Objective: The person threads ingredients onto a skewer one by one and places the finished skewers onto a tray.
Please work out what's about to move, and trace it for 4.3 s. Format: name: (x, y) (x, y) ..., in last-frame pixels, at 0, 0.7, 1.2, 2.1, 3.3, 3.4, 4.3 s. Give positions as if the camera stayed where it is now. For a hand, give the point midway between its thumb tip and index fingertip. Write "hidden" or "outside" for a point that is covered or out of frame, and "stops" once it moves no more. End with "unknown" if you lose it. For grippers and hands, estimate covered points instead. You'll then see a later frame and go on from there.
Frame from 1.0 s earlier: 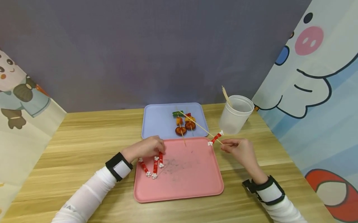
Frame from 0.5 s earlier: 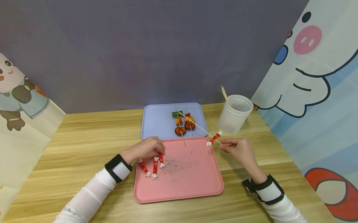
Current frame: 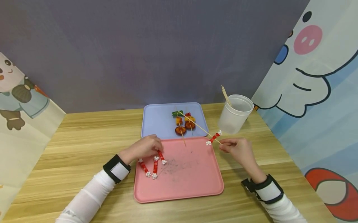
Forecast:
wooden skewer: (201, 128) (191, 124) (185, 122) (186, 118) (186, 121) stops
red and white toy rib: (214, 138) (206, 134) (202, 133) (205, 132) stops
red and white toy rib: (161, 156) (161, 125) (154, 113) (153, 100) (155, 100) (156, 100) (159, 104)
left hand: (162, 154) (159, 128) (153, 116) (150, 104) (152, 103) (152, 104) (157, 107)
right hand: (222, 145) (214, 141) (211, 140) (214, 139) stops

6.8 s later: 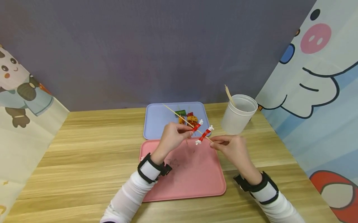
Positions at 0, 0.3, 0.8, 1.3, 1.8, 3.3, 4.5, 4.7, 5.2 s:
wooden skewer: (189, 124) (189, 124) (194, 121) (204, 124) (211, 126) (206, 124) (189, 118) stops
red and white toy rib: (205, 134) (205, 134) (211, 132) (220, 135) (226, 137) (221, 134) (209, 129) stops
red and white toy rib: (196, 127) (196, 127) (201, 126) (211, 129) (217, 131) (212, 128) (198, 123) (197, 122) (198, 124)
red and white toy rib: (157, 167) (157, 167) (157, 167) (157, 167) (157, 167) (166, 143) (159, 107) (158, 104) (157, 99)
left hand: (194, 132) (195, 131) (186, 131) (167, 148) (161, 160) (162, 144) (155, 111) (154, 107) (153, 103)
right hand: (213, 142) (213, 142) (220, 140) (229, 142) (235, 144) (230, 141) (219, 136) stops

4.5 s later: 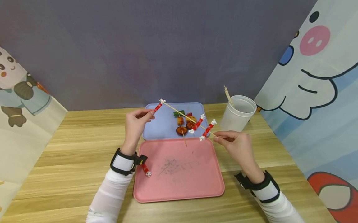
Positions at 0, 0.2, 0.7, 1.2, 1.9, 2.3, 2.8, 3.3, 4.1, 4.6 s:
red and white toy rib: (158, 107) (156, 104) (155, 100) (157, 101) (159, 102) (161, 104) (164, 105) (174, 112) (186, 119) (188, 120)
left hand: (154, 111) (153, 107) (152, 103) (153, 104) (156, 105) (158, 107) (161, 109) (173, 115) (185, 124) (186, 124)
right hand: (218, 137) (216, 135) (217, 138) (216, 138) (214, 139) (214, 141) (214, 142) (213, 142) stops

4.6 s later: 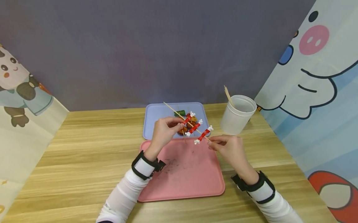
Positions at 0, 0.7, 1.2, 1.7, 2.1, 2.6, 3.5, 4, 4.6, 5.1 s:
wooden skewer: (187, 122) (201, 127) (210, 129) (214, 129) (215, 129) (213, 129) (194, 125) (190, 123) (186, 120) (186, 122)
red and white toy rib: (204, 135) (217, 137) (225, 139) (228, 140) (228, 140) (226, 139) (211, 136) (208, 136) (206, 132) (206, 134)
red and white toy rib: (194, 128) (207, 131) (216, 133) (219, 133) (219, 133) (217, 133) (202, 130) (198, 129) stops
red and white toy rib: (187, 120) (200, 125) (209, 126) (213, 126) (212, 127) (211, 126) (194, 123) (189, 122) (186, 118) (186, 120)
red and white toy rib: (145, 167) (145, 167) (145, 167) (145, 167) (146, 167) (151, 157) (154, 119) (155, 111) (157, 103) (157, 102)
left hand: (186, 124) (161, 140) (148, 161) (145, 165) (145, 165) (150, 156) (151, 123) (152, 114) (153, 105) (154, 105)
right hand: (211, 142) (224, 144) (232, 147) (236, 147) (236, 147) (234, 147) (219, 142) (216, 142) stops

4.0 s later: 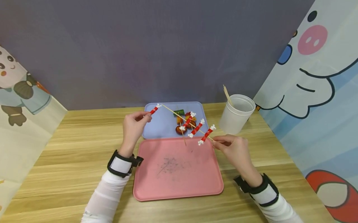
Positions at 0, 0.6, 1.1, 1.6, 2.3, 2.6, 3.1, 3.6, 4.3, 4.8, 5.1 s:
wooden skewer: (189, 123) (185, 120) (185, 121) (185, 121) (185, 121) (185, 121) (185, 121) (187, 122) (187, 123) (182, 120) (180, 121)
red and white toy rib: (207, 135) (204, 132) (204, 134) (204, 134) (205, 134) (205, 134) (205, 134) (204, 134) (203, 135) (195, 138) (186, 133)
red and white toy rib: (196, 128) (194, 126) (194, 127) (194, 128) (194, 128) (194, 128) (194, 128) (194, 128) (193, 128) (188, 129) (182, 124)
red and white toy rib: (188, 121) (185, 118) (185, 120) (185, 120) (185, 121) (185, 121) (185, 121) (185, 121) (185, 120) (182, 119) (179, 115)
red and white toy rib: (154, 110) (155, 102) (156, 102) (157, 101) (159, 103) (160, 104) (161, 104) (171, 109) (177, 113) (176, 111) (175, 106)
left hand: (151, 114) (152, 104) (153, 104) (153, 104) (156, 106) (157, 106) (159, 108) (170, 113) (175, 116) (172, 112) (151, 111)
right hand: (215, 142) (213, 139) (212, 141) (212, 141) (212, 141) (213, 141) (212, 141) (211, 141) (210, 142) (199, 146) (187, 142)

